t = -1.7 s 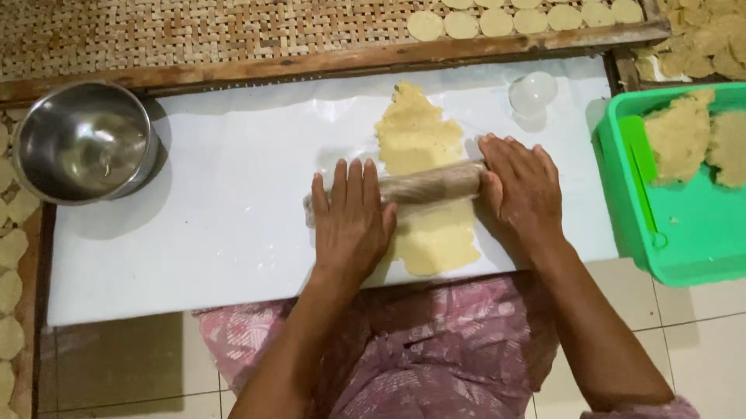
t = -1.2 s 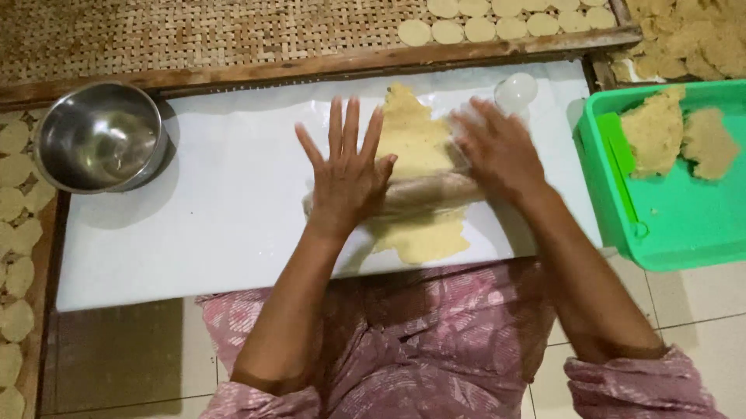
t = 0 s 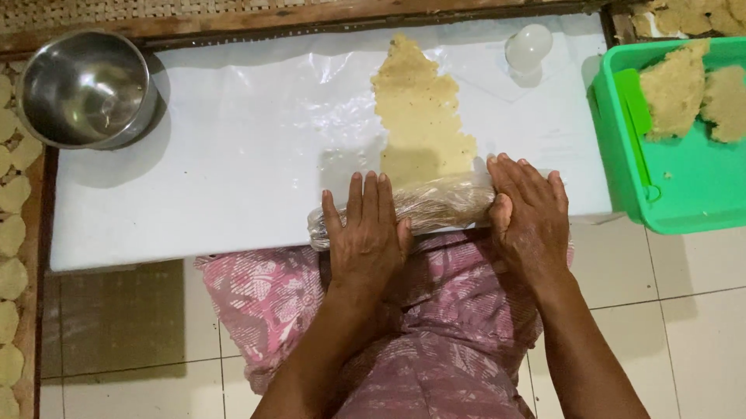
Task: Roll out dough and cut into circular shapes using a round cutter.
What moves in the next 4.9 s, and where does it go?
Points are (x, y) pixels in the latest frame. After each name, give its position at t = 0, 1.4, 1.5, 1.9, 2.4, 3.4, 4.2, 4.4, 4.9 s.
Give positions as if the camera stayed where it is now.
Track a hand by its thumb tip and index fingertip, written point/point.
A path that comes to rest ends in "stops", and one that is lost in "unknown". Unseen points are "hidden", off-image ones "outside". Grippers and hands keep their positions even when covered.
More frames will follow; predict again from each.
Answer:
plastic-wrapped wooden rolling pin: (422, 211) (422, 201) (425, 208) (423, 215) (271, 108) (263, 112) stops
translucent plastic cup cutter: (528, 48) (528, 48) (528, 48) (528, 48) (528, 48) (398, 113) (397, 108) (399, 110) (406, 110)
left hand: (404, 218)/(381, 178) (415, 201)/(393, 167) (416, 220)/(398, 185) (400, 237)/(405, 194) (266, 160)/(232, 114) (333, 177)/(331, 129) (337, 180)/(339, 134) (340, 181)/(342, 137) (342, 180)/(344, 138)
right hand: (501, 196)/(489, 158) (472, 189)/(476, 146) (477, 208)/(483, 160) (494, 200)/(482, 163) (552, 72)/(554, 27) (418, 130)/(401, 92) (420, 125)/(400, 94) (423, 127)/(401, 96) (426, 126)/(406, 97)

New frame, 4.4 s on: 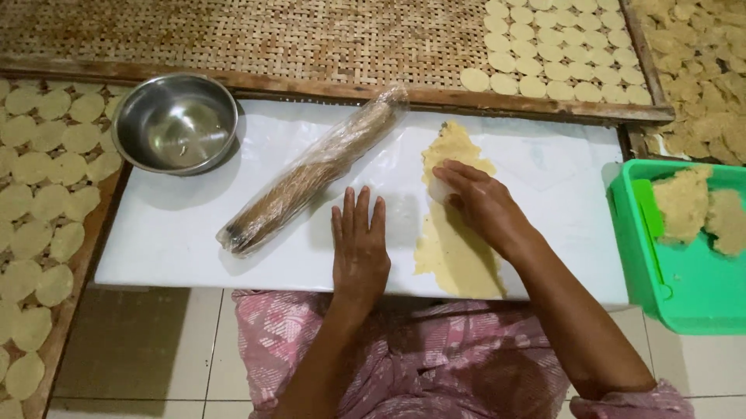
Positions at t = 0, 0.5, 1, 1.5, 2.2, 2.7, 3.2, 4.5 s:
translucent plastic cup cutter: (444, 185) (449, 186) (503, 151) (507, 184) (447, 184) (446, 182) (452, 181) (480, 185)
right hand: (455, 202)/(438, 173) (456, 201)/(442, 175) (506, 164)/(506, 129) (510, 195)/(508, 161) (454, 196)/(442, 167) (450, 194)/(441, 165) (457, 190)/(449, 161) (484, 196)/(478, 167)

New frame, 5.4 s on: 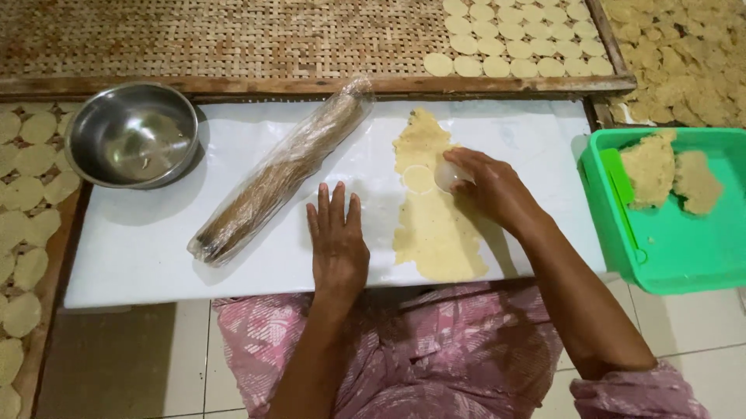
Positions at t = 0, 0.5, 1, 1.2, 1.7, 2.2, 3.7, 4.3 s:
translucent plastic cup cutter: (451, 175) (518, 149) (424, 203) (416, 204) (414, 201) (417, 203) (452, 200) (451, 202)
right hand: (457, 188)/(449, 158) (524, 169)/(533, 129) (434, 217)/(420, 183) (426, 218)/(412, 182) (420, 214)/(410, 186) (422, 218)/(414, 189) (459, 215)/(448, 179) (455, 219)/(447, 187)

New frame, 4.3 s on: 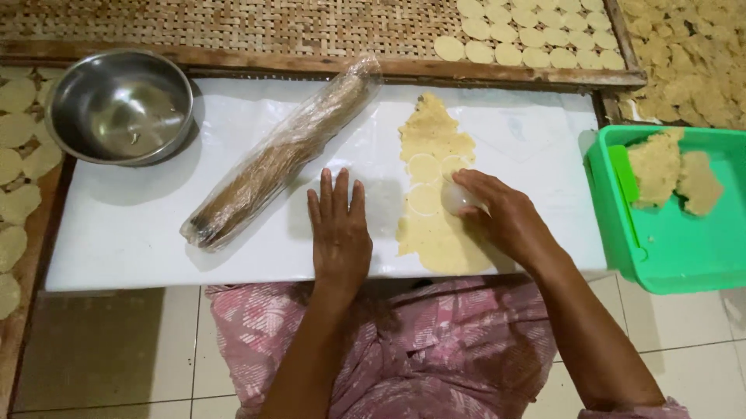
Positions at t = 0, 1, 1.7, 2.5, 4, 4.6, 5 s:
translucent plastic cup cutter: (459, 197) (463, 199) (457, 228) (420, 232) (425, 234) (419, 232) (419, 232)
right hand: (463, 214)/(456, 181) (469, 217)/(460, 181) (462, 241)/(458, 205) (423, 250)/(417, 217) (433, 254)/(423, 219) (425, 250)/(415, 217) (423, 249)/(416, 216)

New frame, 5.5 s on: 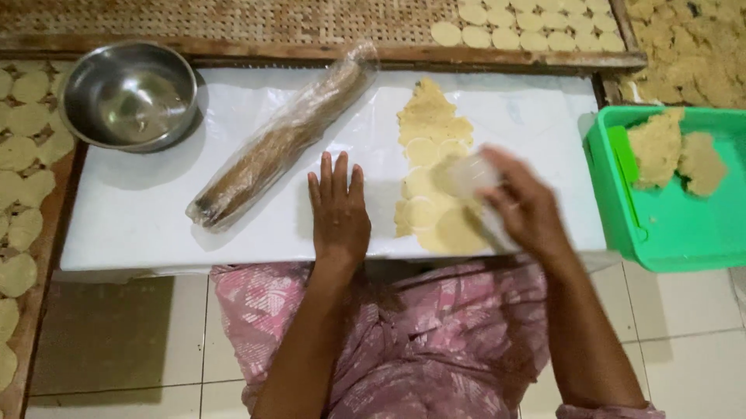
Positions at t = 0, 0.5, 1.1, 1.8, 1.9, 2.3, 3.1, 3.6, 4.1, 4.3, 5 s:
translucent plastic cup cutter: (472, 175) (512, 197) (458, 209) (456, 210) (456, 210) (457, 210) (555, 192) (482, 234) (446, 234) stops
right hand: (484, 194)/(486, 153) (516, 214)/(526, 173) (466, 224)/(457, 188) (461, 225)/(455, 192) (461, 225)/(455, 193) (462, 225)/(455, 192) (564, 212)/(577, 173) (491, 251)/(491, 208) (454, 252)/(448, 216) (451, 252)/(445, 216) (448, 252)/(442, 222)

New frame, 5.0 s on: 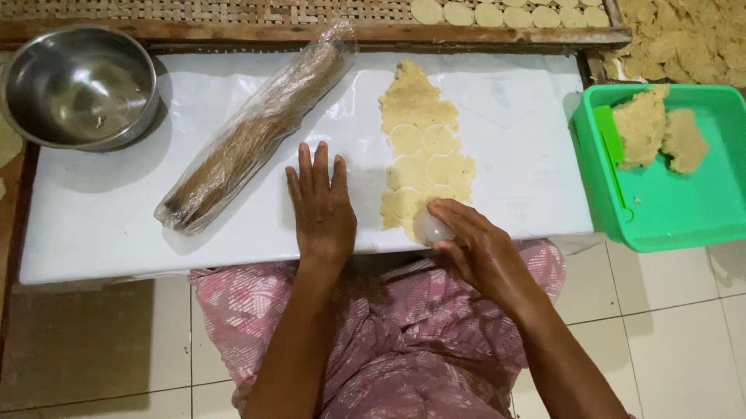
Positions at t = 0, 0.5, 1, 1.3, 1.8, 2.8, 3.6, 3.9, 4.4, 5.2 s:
translucent plastic cup cutter: (432, 226) (432, 225) (493, 189) (527, 186) (526, 172) stops
left hand: (337, 195)/(338, 159) (337, 195)/(339, 161) (338, 196)/(339, 161) (337, 199)/(340, 164) (331, 203)/(335, 165) (342, 169)/(348, 148) (365, 172)/(373, 139) (370, 177)/(381, 150) (374, 179)/(382, 154) (369, 169)/(372, 155)
right hand: (439, 246)/(431, 215) (439, 244)/(432, 212) (504, 211)/(513, 168) (534, 204)/(549, 163) (559, 184)/(543, 148) (471, 119)/(457, 123) (465, 145)/(444, 140) (463, 149)/(446, 141) (463, 149)/(444, 143) (461, 155)/(441, 143)

